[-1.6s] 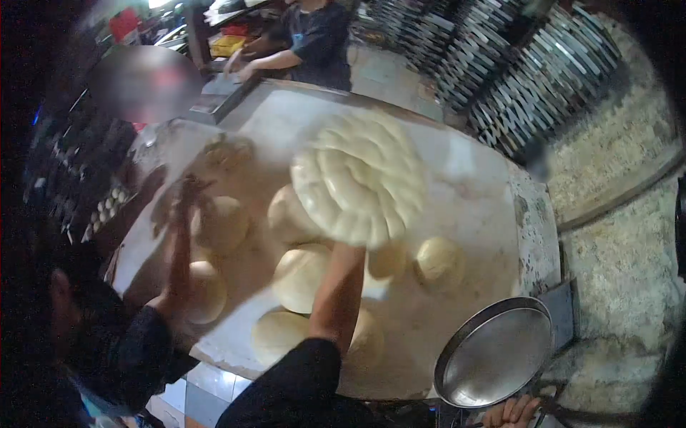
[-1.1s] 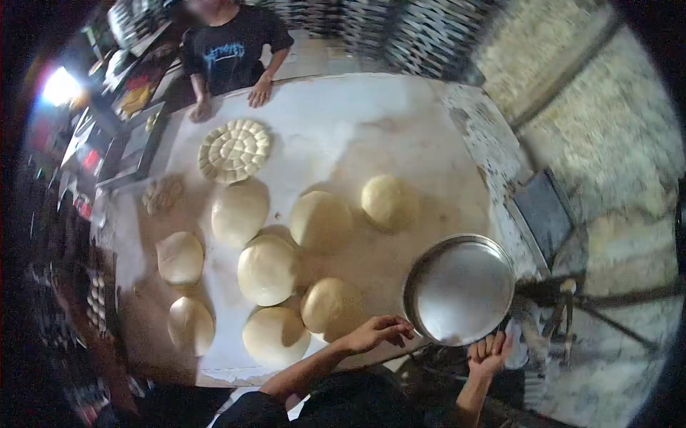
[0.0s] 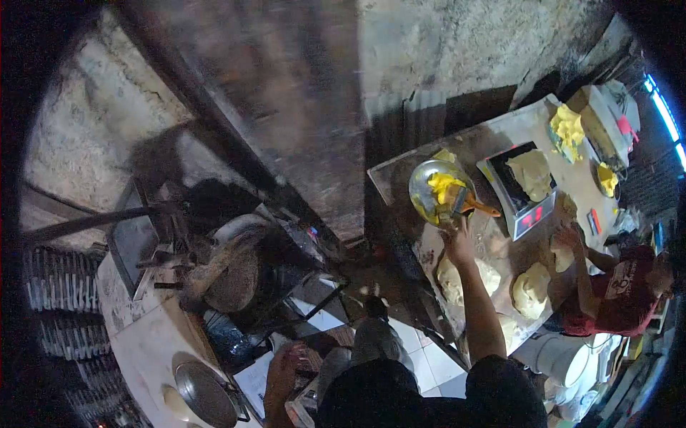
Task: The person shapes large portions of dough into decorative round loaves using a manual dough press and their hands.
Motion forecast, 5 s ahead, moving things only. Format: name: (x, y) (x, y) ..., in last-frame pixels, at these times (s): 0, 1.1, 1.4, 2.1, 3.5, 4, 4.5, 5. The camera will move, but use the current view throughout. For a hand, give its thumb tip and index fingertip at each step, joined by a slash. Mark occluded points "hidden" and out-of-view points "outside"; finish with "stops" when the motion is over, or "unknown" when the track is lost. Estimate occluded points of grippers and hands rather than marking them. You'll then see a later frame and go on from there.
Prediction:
round metal pan: (206, 394) (206, 394) (206, 394) (197, 406) (197, 381) (196, 379) (196, 379) (193, 386)
orange-handled pastry brush: (472, 203) (466, 199) (455, 234) (194, 407) (200, 379) (459, 208) (468, 206) (183, 400)
left hand: (295, 349)/(301, 345) (285, 370)/(286, 366) (246, 392)/(249, 388) outside (226, 413)/(223, 411) (320, 347)/(319, 339) (241, 382)/(242, 376) (219, 408)/(208, 409)
right hand: (444, 234)/(446, 219) (465, 190)/(466, 189) (474, 241)/(469, 235) (195, 404)/(196, 399) (207, 366)/(207, 363) (459, 208)/(461, 204) (459, 215)/(460, 214) (190, 393)/(194, 390)

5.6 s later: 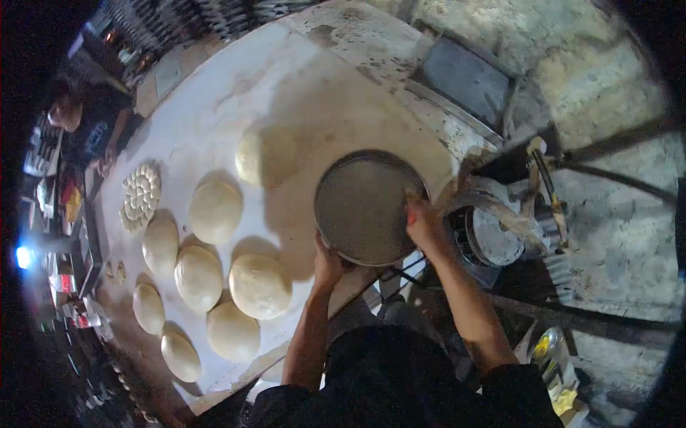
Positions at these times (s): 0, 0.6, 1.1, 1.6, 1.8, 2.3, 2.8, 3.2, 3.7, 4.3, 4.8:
round metal pan: (371, 208) (382, 183) stops
orange-handled pastry brush: (411, 212) (553, 368) (553, 368) hidden hidden hidden hidden hidden hidden hidden hidden
large round dough portion: (259, 286) (259, 286) (259, 286) (259, 286) (259, 286) (255, 281) (214, 294) (502, 317) (411, 347) (267, 245) (275, 248)
left hand: (336, 244)/(320, 231) (437, 316)/(432, 306) (492, 322)/(483, 313) (262, 317)/(259, 307) (234, 312)/(229, 306) (238, 265)/(235, 258) outside/(144, 365) (544, 376)/(559, 358) (465, 358)/(463, 339) (269, 308)/(262, 298) (271, 229)/(273, 221)
right hand: (407, 214)/(405, 209) (537, 350)/(534, 347) (487, 331)/(481, 326) (332, 275)/(331, 263) (322, 253)/(323, 242) (263, 271)/(268, 264) (263, 413)/(233, 365) (550, 353)/(591, 322) (450, 322)/(449, 316) (285, 345)/(288, 335) (276, 230)/(278, 220)

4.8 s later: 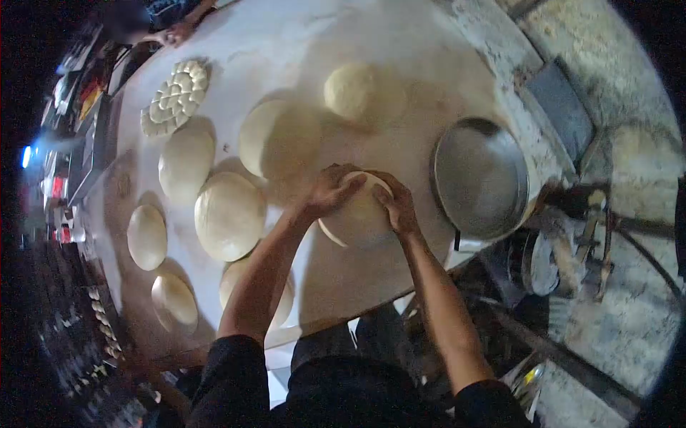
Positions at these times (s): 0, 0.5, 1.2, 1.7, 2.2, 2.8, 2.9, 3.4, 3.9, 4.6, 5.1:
large round dough portion: (357, 210) (355, 256) (529, 273) (530, 186) (494, 161) (485, 177) (485, 181) (490, 180) (484, 180) stops
left hand: (362, 185)/(361, 174) (324, 225)/(319, 215) (536, 246)/(523, 219) (503, 237)/(489, 218) (497, 184)/(499, 154) (500, 186)/(499, 155) (505, 198)/(503, 169) (494, 192)/(486, 177) (496, 164)/(492, 145) (497, 204)/(501, 184) (508, 371)/(508, 360)
right hand: (374, 189)/(372, 177) (410, 229)/(407, 217) (545, 266)/(517, 247) (526, 226)/(532, 196) (495, 168)/(501, 152) (484, 173)/(488, 149) (493, 169)/(484, 149) (521, 139)/(503, 139) (531, 159)/(515, 149) (503, 392)/(499, 390) (514, 394)/(517, 397)

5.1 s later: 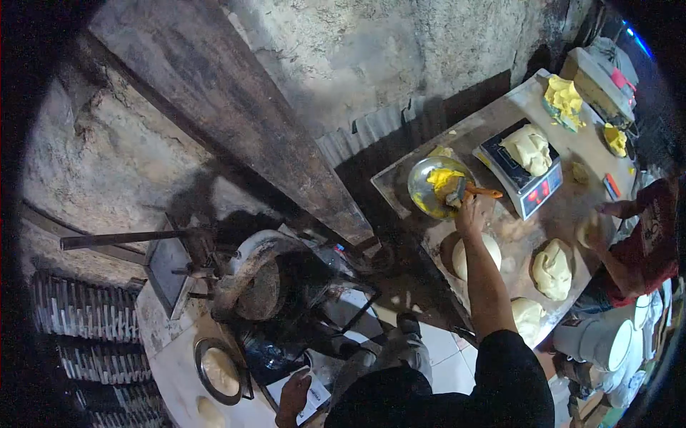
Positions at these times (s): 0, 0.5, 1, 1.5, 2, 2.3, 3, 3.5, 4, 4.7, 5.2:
round metal pan: (219, 371) (219, 371) (219, 371) (219, 371) (219, 371) (219, 371) (219, 371) (219, 371) (221, 371) (350, 342) (323, 314)
orange-handled pastry brush: (472, 190) (472, 190) (252, 351) (221, 352) (220, 383) (223, 382) (477, 194) stops
large round dough portion: (221, 371) (221, 371) (221, 371) (221, 371) (221, 371) (221, 371) (221, 371) (221, 371) (221, 371) (353, 343) (323, 313)
left hand: (309, 379)/(305, 371) (298, 374)/(296, 366) (221, 385)/(209, 382) (229, 400)/(223, 393) (235, 406)/(227, 398) (275, 422)/(281, 417) (346, 418)/(361, 409) outside (257, 424)/(271, 416) (313, 362)/(316, 364) (240, 322)/(249, 327)
right hand: (463, 211)/(471, 197) (445, 221)/(442, 225) (241, 366)/(240, 359) (204, 377)/(200, 370) (209, 391)/(209, 388) (221, 388)/(221, 385) (409, 265)/(409, 255) (290, 337)/(295, 332) (244, 372)/(252, 375) (395, 339)/(397, 342) (354, 330)/(356, 332)

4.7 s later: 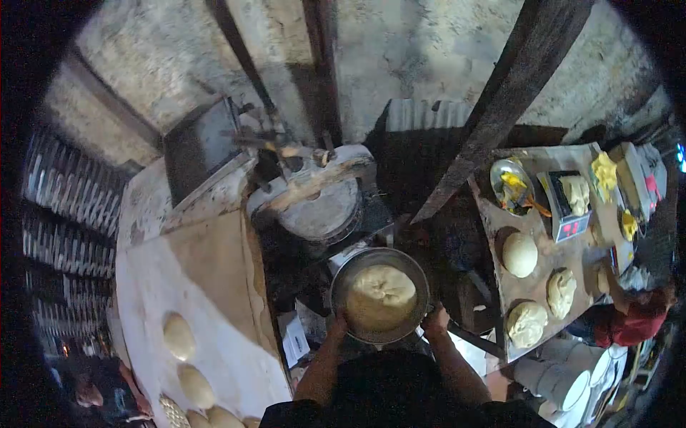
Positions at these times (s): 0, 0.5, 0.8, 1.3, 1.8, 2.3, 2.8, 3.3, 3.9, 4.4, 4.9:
round metal pan: (379, 295) (359, 258) (334, 230) (335, 234) hidden hidden hidden hidden hidden hidden hidden
large round dough portion: (381, 296) (360, 257) (353, 239) hidden hidden hidden hidden hidden hidden hidden hidden
long metal press lever: (238, 48) (238, 48) (238, 48) (238, 48) (238, 48) (272, 197) (365, 214) (344, 242) (339, 248) (344, 226) (334, 212)
short metal press handle: (268, 146) (268, 146) (280, 150) (279, 166) (271, 161) (263, 175) (278, 184) (276, 177) (265, 174) stops
left hand: (335, 305)/(332, 309) (301, 230)/(303, 240) (269, 144)/(265, 137) (262, 175)/(254, 169) (258, 175)/(256, 162) (262, 188)/(252, 185) (274, 193)/(261, 184) (265, 170)/(254, 175) (263, 181)/(259, 177) (378, 288)/(382, 287) (378, 284)/(376, 283)
right hand: (429, 304)/(428, 307) (391, 283)/(389, 287) (353, 251)/(354, 251) (353, 236)/(342, 241) outside (358, 289)/(344, 273) (366, 308)/(376, 314) (367, 327)/(378, 323) (375, 321)/(377, 316) (382, 330)/(388, 327) (380, 329)/(382, 322)

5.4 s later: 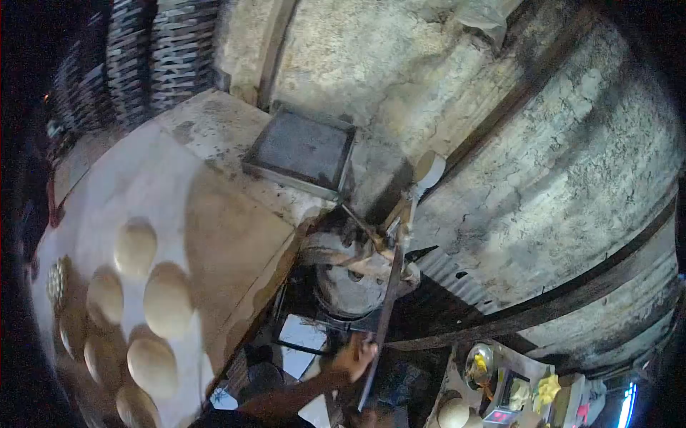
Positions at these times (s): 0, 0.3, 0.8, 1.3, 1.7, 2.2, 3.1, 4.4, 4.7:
round metal pan: hidden hidden hidden hidden hidden (340, 332) (146, 379) (223, 271) (246, 284)
long metal press lever: (386, 316) (381, 284) (411, 192) (471, 157) (439, 171) stops
short metal press handle: (364, 227) (375, 224) (380, 229) (380, 229) (373, 225) stops
left hand: (373, 343)/(365, 330) (375, 214)/(368, 210) (379, 206)/(368, 212) (356, 227)/(356, 213) (238, 377)/(236, 373) (296, 360)/(294, 360) (194, 331)/(207, 321) (235, 392)/(250, 384) (356, 415)/(354, 408)
right hand: (359, 388)/(359, 381) (473, 297)/(474, 292) (485, 240)/(498, 232) (531, 159)/(536, 156) (364, 318)/(352, 322) (387, 346)/(377, 350) outside (277, 305)/(261, 310) (292, 341)/(290, 338)

